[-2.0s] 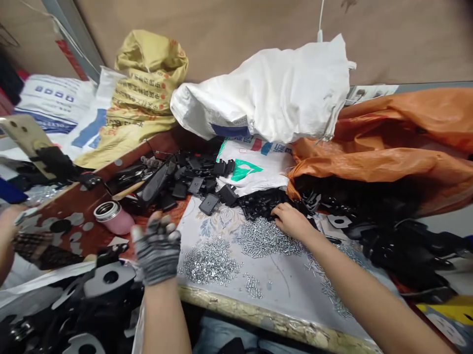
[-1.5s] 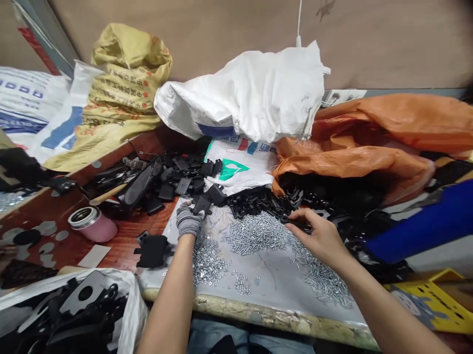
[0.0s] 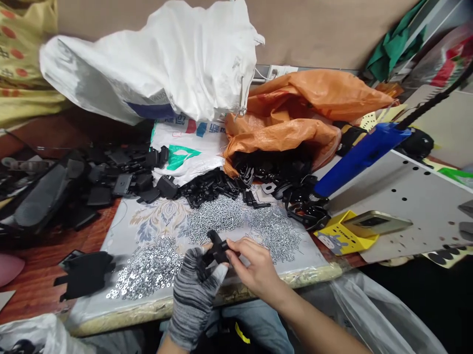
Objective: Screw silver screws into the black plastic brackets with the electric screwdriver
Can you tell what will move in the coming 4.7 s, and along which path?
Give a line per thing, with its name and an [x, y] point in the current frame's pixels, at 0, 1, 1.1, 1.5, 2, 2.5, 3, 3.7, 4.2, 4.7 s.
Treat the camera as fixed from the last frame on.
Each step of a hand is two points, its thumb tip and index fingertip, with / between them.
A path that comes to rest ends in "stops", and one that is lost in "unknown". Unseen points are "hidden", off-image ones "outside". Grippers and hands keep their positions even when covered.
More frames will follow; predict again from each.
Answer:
blue electric screwdriver: [358, 162] [358, 162] [358, 162] [358, 162] [317, 183] [283, 218] [291, 205] [338, 170] stops
black plastic bracket: [214, 252] [228, 259] [229, 261] [225, 257] [228, 255] [226, 257] [230, 256] [215, 247] [229, 254] [228, 263]
black plastic clamp plate: hidden hidden hidden hidden hidden hidden hidden [253, 198] [258, 262] [260, 290]
small black plastic hinge arm: [220, 246] [240, 264] [241, 265] [241, 262] [241, 258] [242, 260] [244, 261] hidden hidden hidden
left hand: [221, 262]/[212, 248] [235, 264]/[235, 257] [237, 265]/[236, 256] [234, 261]/[235, 253] [237, 262]/[235, 253] [236, 263]/[233, 255] [241, 261]/[228, 244] [226, 239]/[221, 222] [241, 255]/[236, 241] [238, 263]/[239, 253]
right hand: [231, 252]/[224, 249] [259, 238]/[251, 233] [257, 236]/[249, 233] [237, 257]/[230, 253] [279, 197]/[288, 182] [239, 240]/[241, 222] [252, 222]/[257, 204] [248, 188]/[245, 182] [232, 224]/[232, 218] [235, 251]/[220, 234]

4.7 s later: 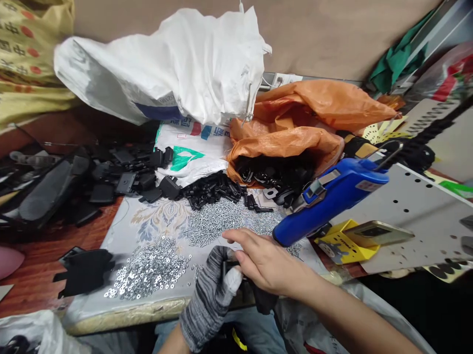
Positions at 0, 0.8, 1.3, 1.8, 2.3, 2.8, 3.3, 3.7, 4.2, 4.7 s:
black plastic bracket: [231, 265] [207, 278] [205, 270] [204, 265] [198, 260] [179, 257] [187, 258] [184, 255] [197, 262] [222, 266]
black plastic clamp plate: [262, 295] [230, 284] [228, 270] [227, 270] [215, 265] [195, 242] [199, 242] [195, 241] [210, 243] [248, 278]
left hand: [241, 266]/[241, 256] [212, 271]/[213, 275] [218, 269]/[213, 264] [214, 265]/[210, 254] [207, 254]/[201, 244] [181, 263]/[185, 244] [185, 268]/[194, 244] [184, 261]/[189, 242] [203, 264]/[204, 251] [231, 267]/[227, 265]
right hand: [238, 254]/[223, 236] [234, 236]/[225, 232] [232, 235]/[225, 232] [212, 258]/[209, 254] [212, 250]/[205, 247] [212, 264]/[209, 262] [212, 252]/[211, 251] [210, 258]/[206, 257] [213, 257]/[210, 260] [316, 191]/[352, 178]

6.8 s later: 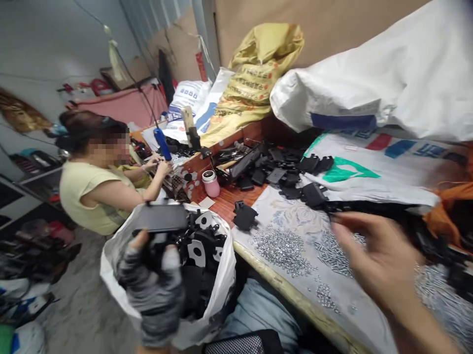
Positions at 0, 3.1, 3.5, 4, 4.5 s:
black plastic bracket: hidden hidden [262, 194] [322, 209] [369, 257]
black plastic plate with tabs: [245, 216] [263, 223] [269, 217] stops
small black plastic hinge arm: hidden hidden hidden [367, 209] [384, 247]
left hand: [171, 246]/[143, 233] [260, 208]/[251, 201] [266, 189]/[261, 188] [310, 212]/[315, 211] [340, 249]/[357, 249]
right hand: [323, 223]/[326, 212] [272, 178]/[268, 159] [348, 191]/[343, 183] [365, 209]/[364, 204] [398, 265]/[388, 240]

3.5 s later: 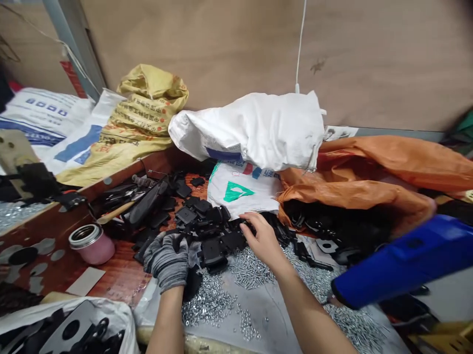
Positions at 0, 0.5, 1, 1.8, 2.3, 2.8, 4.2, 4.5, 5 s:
blue electric screwdriver: [410, 261] [410, 261] [410, 261] [410, 261] [410, 261] [461, 241] [449, 229] stops
black plastic bracket: [177, 246] [231, 248] [270, 286] [271, 314] [275, 309] [285, 311] [306, 298] [288, 286] [283, 274]
black plastic clamp plate: hidden hidden hidden hidden hidden hidden hidden [295, 203] [336, 322]
small black plastic hinge arm: hidden [259, 230] [275, 272] [280, 295] [283, 310] [300, 318] hidden hidden hidden
left hand: [180, 238]/[176, 238] [223, 258]/[227, 253] [252, 288]/[263, 279] [281, 337]/[279, 320] [283, 318]/[285, 307] [294, 318]/[291, 306] unknown
right hand: [244, 223]/[240, 216] [258, 230]/[257, 226] [286, 284]/[275, 265] [297, 340]/[282, 328] [289, 303]/[284, 305] [411, 240]/[467, 229] [320, 271]/[313, 250] [295, 205]/[294, 195] [298, 281]/[293, 288]

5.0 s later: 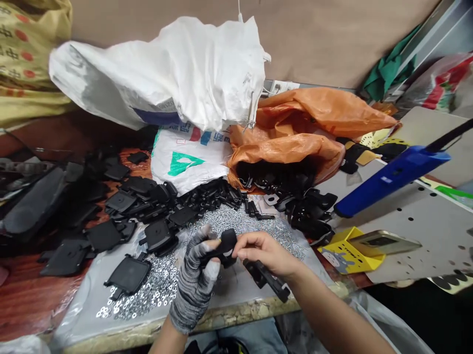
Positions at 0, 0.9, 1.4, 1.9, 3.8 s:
blue electric screwdriver: [388, 182] [388, 182] [388, 182] [388, 182] [370, 178]
black plastic bracket: [224, 247] [218, 301] [203, 282] [206, 287] [220, 284]
black plastic clamp plate: [266, 276] [239, 302] [227, 275] [228, 277] [247, 291]
left hand: [214, 257]/[214, 239] [218, 282]/[222, 282] [214, 283]/[210, 268] [215, 288]/[208, 266] [233, 287]/[226, 279]
right hand: [236, 251]/[233, 257] [234, 256]/[222, 253] [225, 247]/[220, 248] [214, 286]/[203, 276] [328, 194]/[335, 184]

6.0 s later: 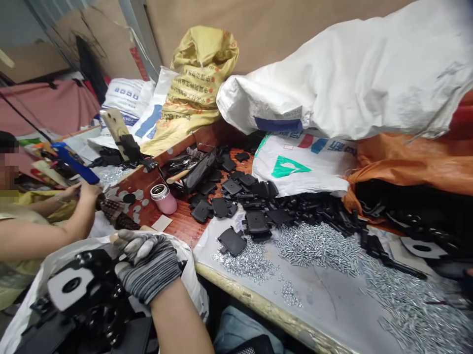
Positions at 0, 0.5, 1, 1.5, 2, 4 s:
black plastic bracket: [201, 211] [200, 202] [286, 235] [310, 252] [309, 272] [327, 282]
small black plastic hinge arm: hidden hidden [319, 211] [318, 248] [325, 287] hidden

